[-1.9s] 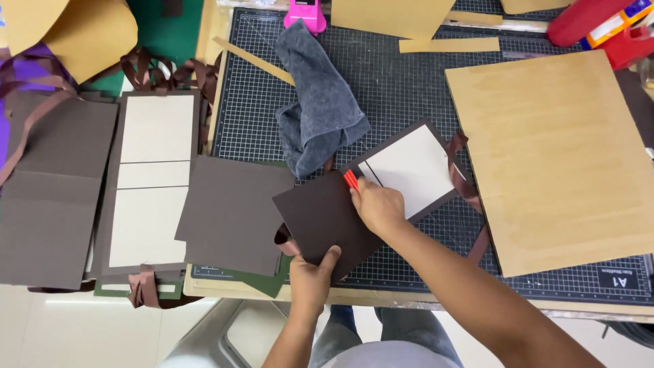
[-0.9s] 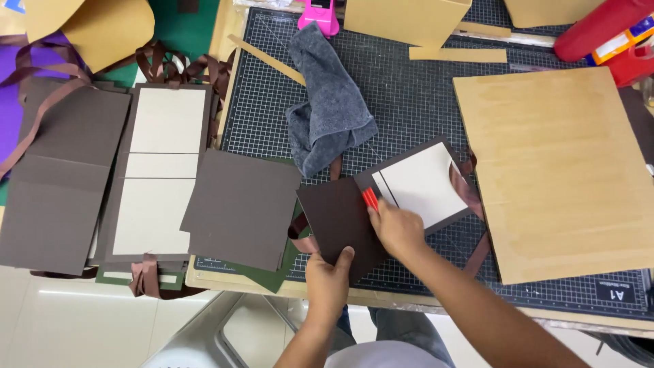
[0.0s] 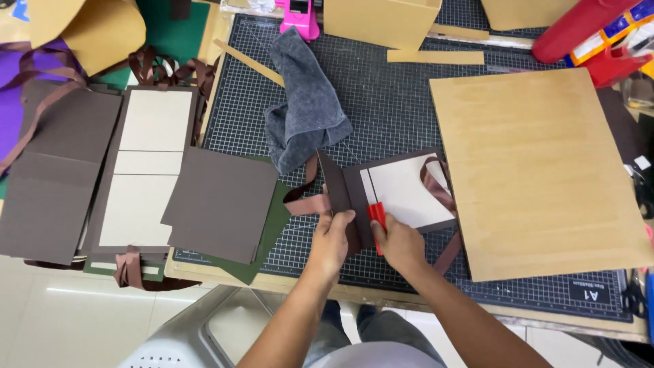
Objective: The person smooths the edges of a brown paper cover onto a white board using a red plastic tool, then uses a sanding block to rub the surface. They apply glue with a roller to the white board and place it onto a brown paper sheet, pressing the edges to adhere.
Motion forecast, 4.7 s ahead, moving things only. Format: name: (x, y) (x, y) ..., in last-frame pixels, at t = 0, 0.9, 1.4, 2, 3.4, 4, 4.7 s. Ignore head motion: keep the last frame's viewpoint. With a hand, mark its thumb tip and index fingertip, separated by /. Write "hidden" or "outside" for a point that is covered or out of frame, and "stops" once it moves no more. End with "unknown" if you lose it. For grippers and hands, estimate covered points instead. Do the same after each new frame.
red plastic squeegee: (377, 220) (379, 211) (364, 232) (346, 174) (341, 172) (355, 237) (369, 218)
left hand: (361, 196)/(356, 202) (290, 230)/(281, 232) (344, 245)/(337, 215) (347, 252)/(334, 213) (342, 251)/(330, 213) (336, 256)/(323, 210) (343, 239)/(331, 203)
right hand: (372, 224)/(380, 227) (378, 223)/(386, 206) (372, 235)/(359, 221) (353, 179)/(345, 164) (346, 176)/(345, 164) (361, 238)/(357, 230) (364, 225)/(376, 224)

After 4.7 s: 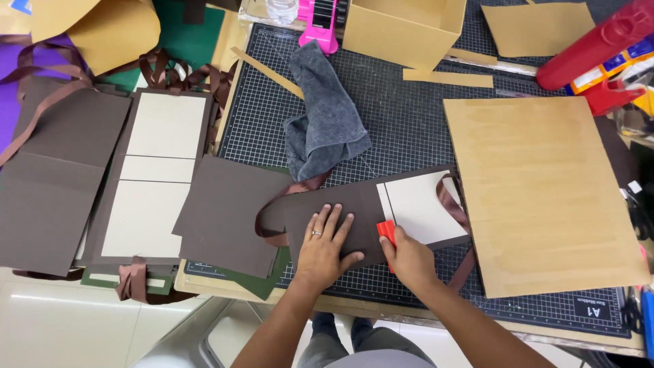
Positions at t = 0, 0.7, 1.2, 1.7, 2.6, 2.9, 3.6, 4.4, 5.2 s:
red plastic squeegee: (386, 233) (375, 217) (368, 186) (397, 257) (378, 233) (372, 201) (374, 204) (390, 233) (354, 176)
left hand: (364, 255)/(351, 217) (361, 252)/(351, 212) (361, 248)/(348, 208) (362, 251)/(350, 212) (362, 253)/(350, 215) (361, 252)/(349, 214) (362, 251)/(349, 213) (359, 268)/(357, 243) (359, 263)/(352, 236)
right hand: (382, 240)/(392, 239) (370, 222)/(382, 223) (363, 191)/(375, 193) (389, 258)/(402, 259) (371, 239)/(383, 244) (364, 208)/(377, 212) (367, 212)/(378, 215) (393, 242)/(386, 220) (361, 179)/(354, 166)

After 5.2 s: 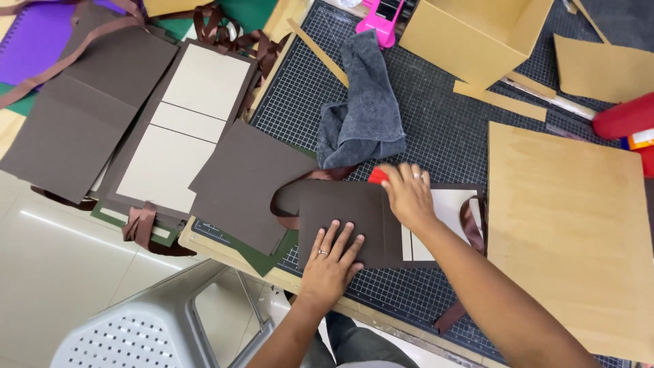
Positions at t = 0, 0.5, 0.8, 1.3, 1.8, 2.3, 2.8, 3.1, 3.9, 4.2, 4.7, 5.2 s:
red plastic squeegee: (378, 177) (385, 260) (386, 254) (376, 192) (398, 136) (401, 125) stops
half-lined brown box cover with ribbons: (390, 225) (391, 225) (392, 224) (393, 223) (391, 223) (392, 224) (386, 220) (377, 216) (369, 209) stops
shallow dark brown box tray: hidden hidden hidden hidden hidden hidden hidden hidden outside outside (397, 56) (429, 228)
left hand: (363, 264)/(362, 236) (363, 264)/(362, 235) (364, 263)/(363, 235) (363, 262)/(363, 234) (372, 263)/(376, 241) (392, 305)/(397, 283) (379, 313)/(385, 298) (331, 209)/(340, 192) outside outside (311, 91)/(311, 86) (411, 298)/(427, 283)
right hand: (386, 181)/(381, 166) (396, 265)/(390, 252) (398, 258)/(390, 248) (386, 194)/(383, 184) (406, 136)/(409, 111) (369, 125)/(363, 106) (375, 200)/(374, 176) (368, 193)/(369, 168) (361, 186)/(373, 171) (362, 191)/(375, 170) (414, 197)/(411, 180) (510, 254)/(492, 231)

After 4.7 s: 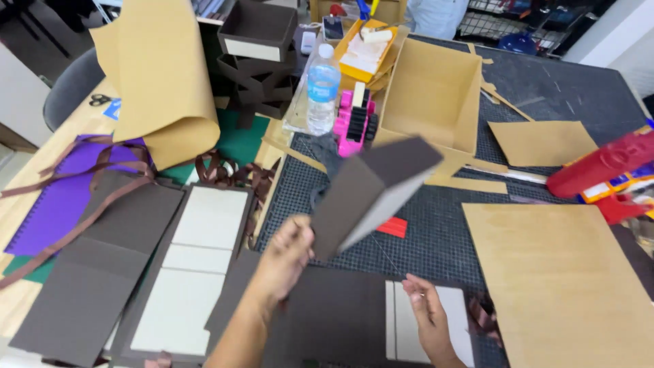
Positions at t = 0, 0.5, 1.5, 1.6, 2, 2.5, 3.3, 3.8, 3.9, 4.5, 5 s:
half-lined brown box cover with ribbons: (373, 317) (373, 317) (374, 296) (375, 300) (374, 295) (402, 305) (435, 300) (415, 298) (411, 298) stops
shallow dark brown box tray: (373, 194) (439, 328) (444, 324) (444, 321) (441, 315) (443, 311) hidden hidden hidden hidden hidden
left hand: (310, 234)/(309, 228) outside (315, 328)/(294, 320) (305, 320)/(285, 305) (311, 310)/(285, 297) (425, 359)/(412, 313) outside/(423, 318) outside/(407, 319) outside/(403, 320) outside/(398, 319) outside/(399, 318)
right hand: (417, 295)/(410, 278) (520, 341)/(497, 314) (479, 297)/(475, 279) (483, 296)/(479, 279) (481, 294)/(479, 278) (481, 293)/(478, 276) (506, 290)/(494, 282) (460, 327)/(468, 321) (457, 326)/(466, 322) stops

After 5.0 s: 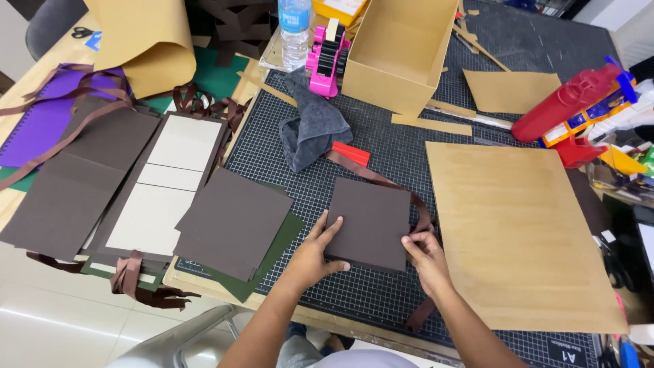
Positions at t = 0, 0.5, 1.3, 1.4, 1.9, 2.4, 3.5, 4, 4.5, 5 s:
left hand: (347, 270)/(342, 219) (315, 227)/(322, 218) (339, 228)/(328, 212) (340, 227)/(327, 211) (337, 221)/(326, 206) (334, 221)/(327, 215) (327, 236)/(325, 230) (328, 236)/(323, 226) (331, 232)/(322, 223) (349, 263)/(315, 213)
right hand: (401, 238)/(407, 238) (400, 235)/(412, 235) (399, 219)/(406, 219) (397, 219)/(405, 220) (383, 219)/(399, 217) (400, 221)/(403, 222) (398, 224)/(404, 224) (391, 230)/(403, 223) (392, 227)/(398, 230) (423, 227)/(399, 228)

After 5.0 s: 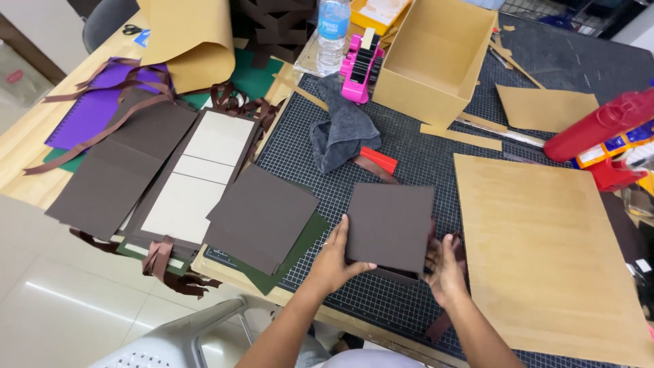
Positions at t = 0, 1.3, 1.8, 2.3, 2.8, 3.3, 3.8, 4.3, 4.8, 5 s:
half-lined brown box cover with ribbons: (390, 227) outside (125, 187) (126, 155) stops
shallow dark brown box tray: (396, 274) (386, 201) (386, 201) (365, 195) (266, 83) outside outside stops
brown box cover with white panels and ribbons: (202, 171) (202, 171) (202, 171) (202, 171) (202, 171) (202, 171) (202, 171) (205, 173) (196, 155) (170, 123)
left hand: (373, 265)/(342, 214) outside (132, 164)/(115, 160) (198, 126)/(179, 97) (241, 103)/(237, 101) outside (253, 15)/outside (208, 187)/(171, 165) (183, 150)/(167, 149) (163, 117)/(160, 115)

